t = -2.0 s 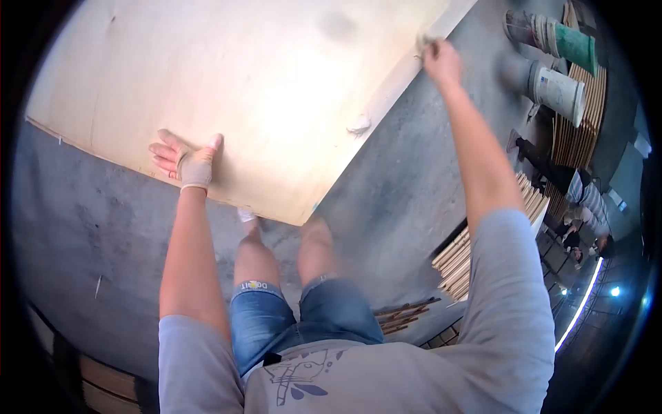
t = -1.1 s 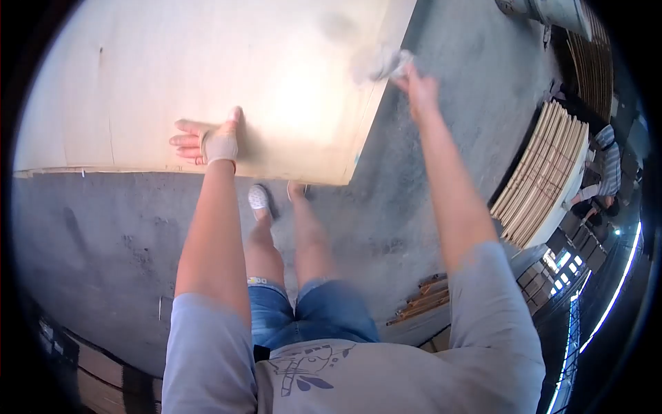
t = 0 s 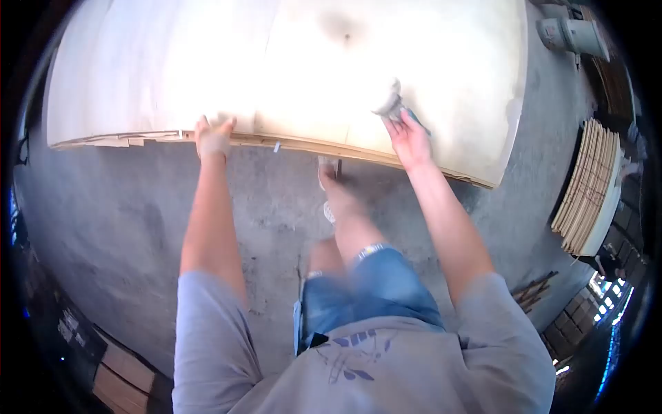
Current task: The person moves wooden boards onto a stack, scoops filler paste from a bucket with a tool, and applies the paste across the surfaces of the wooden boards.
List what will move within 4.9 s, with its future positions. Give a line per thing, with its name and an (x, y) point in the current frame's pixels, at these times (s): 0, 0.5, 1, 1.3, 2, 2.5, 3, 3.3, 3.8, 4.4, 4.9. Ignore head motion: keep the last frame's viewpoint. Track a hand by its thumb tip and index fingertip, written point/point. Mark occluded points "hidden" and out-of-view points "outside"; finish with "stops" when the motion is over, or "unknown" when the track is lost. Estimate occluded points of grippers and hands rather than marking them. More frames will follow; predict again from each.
putty knife with filler paste: (396, 106) (329, 136) outside outside (263, 125) (158, 125) (80, 103) (96, 24) (74, 115) (71, 141) (100, 122)
left hand: (234, 120)/(204, 116) (230, 118)/(201, 96) (203, 48)/(167, 40) (201, 47)/(167, 39) (136, 105)/(137, 89) (108, 218)/(107, 213) (68, 125)/(60, 124) (72, 115)/(63, 115) (70, 110)/(61, 110) (60, 197)/(64, 193) (52, 220)/(53, 226)
right hand: (407, 112)/(396, 104) (332, 153)/(330, 136) outside outside (272, 136)/(281, 138) (156, 126)/(165, 125) (76, 104)/(84, 96) (94, 19)/(99, 16) (73, 123)/(72, 115) (69, 142)/(72, 136) (95, 124)/(103, 128)

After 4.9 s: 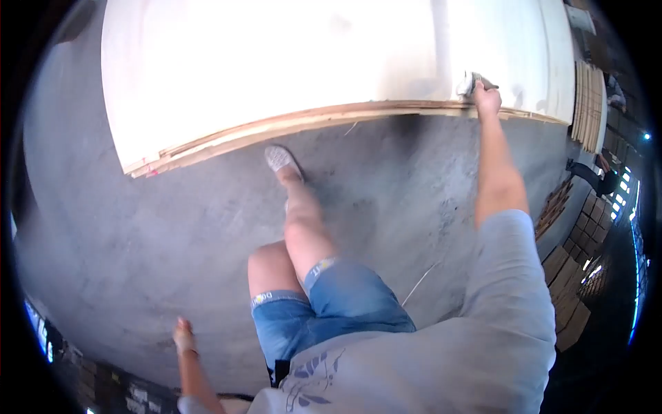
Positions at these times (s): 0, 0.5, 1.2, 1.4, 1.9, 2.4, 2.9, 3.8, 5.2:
putty knife with filler paste: (474, 85) (227, 151) (116, 182) (88, 186) hidden hidden hidden hidden hidden
left hand: (177, 317)/(184, 325) (154, 304)/(158, 297) (122, 330)/(126, 328) (56, 259)/(63, 252) (25, 203)/(31, 203) unknown
right hand: (476, 86)/(481, 95) (230, 150)/(233, 142) (114, 182)/(121, 176) (88, 187)/(91, 175) unknown

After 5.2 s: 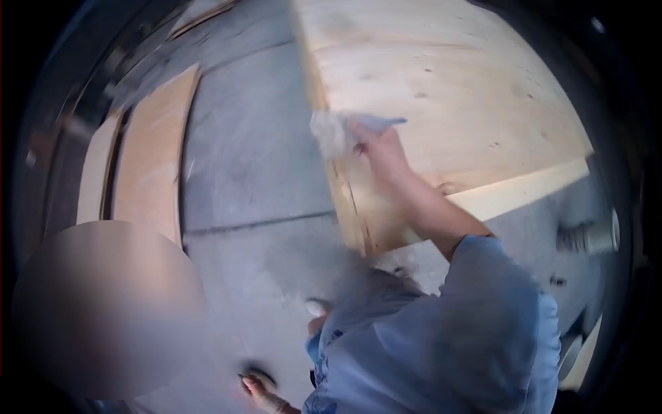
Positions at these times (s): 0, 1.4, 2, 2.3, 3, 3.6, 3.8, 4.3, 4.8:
putty knife with filler paste: (350, 128) outside (472, 55) (372, 40) (355, 32) (414, 63) (326, 46) outside outside
left hand: (242, 379)/(239, 374) (306, 21)/(312, 14) (335, 26)/(341, 23) (326, 24)/(335, 21) (275, 18)/(282, 18) (303, 2)/(310, 4) (289, 3)/(296, 4) outside outside
right hand: (344, 127)/(339, 133) outside (472, 51)/(476, 57) (365, 45)/(370, 41) (357, 29)/(359, 34) (412, 62)/(416, 68) (324, 45)/(329, 45) outside outside

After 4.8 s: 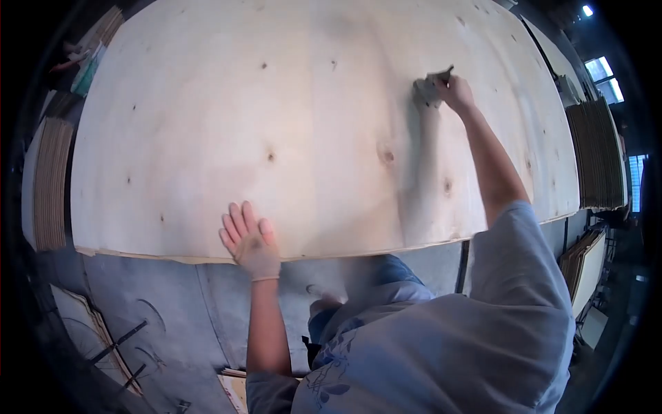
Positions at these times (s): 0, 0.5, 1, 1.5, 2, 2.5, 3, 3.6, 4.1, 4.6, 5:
putty knife with filler paste: (432, 86) (329, 20) (290, 186) (300, 218) (279, 139) (161, 224) (127, 258) (109, 249) (90, 112) (84, 177) (88, 247)
left hand: (266, 225)/(246, 207) (206, 172)/(189, 158) (201, 181)/(186, 168) (165, 330)/(160, 322) (166, 344)/(165, 338) (116, 321)/(119, 314) (99, 303)/(100, 295) (77, 273)/(77, 267) (72, 205)/(68, 197) (71, 205)/(67, 198) (67, 268)/(67, 262)
right hand: (434, 78)/(443, 84) (329, 14)/(335, 16) (312, 206)/(301, 190) (296, 219)/(311, 212) (279, 144)/(295, 144) (161, 221)/(160, 219) (124, 258)/(127, 251) (111, 255)/(109, 249) (87, 109)/(91, 107) (84, 181)/(84, 177) (88, 256)/(90, 249)

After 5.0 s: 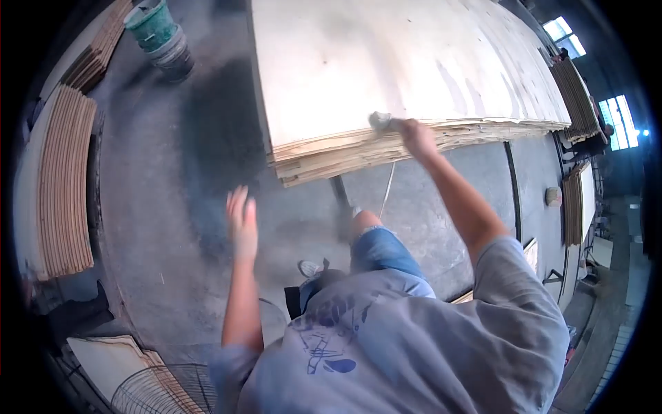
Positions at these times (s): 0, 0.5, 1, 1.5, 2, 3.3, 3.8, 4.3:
putty knife with filler paste: (389, 123) (350, 92) (305, 52) (280, 17) outside (127, 22) (148, 2) outside
left hand: (251, 203)/(247, 191) (205, 303)/(208, 299) (150, 179)/(157, 183) (107, 164)/(112, 171) (107, 73)/(111, 76) (99, 46)/(105, 49) (95, 56)/(101, 59) (107, 48)/(111, 50)
right hand: (403, 130)/(402, 122) (348, 87)/(346, 88) (308, 47)/(308, 46) (272, 15)/(283, 20) outside (119, 26)/(130, 23) (149, 0)/(149, 2) outside

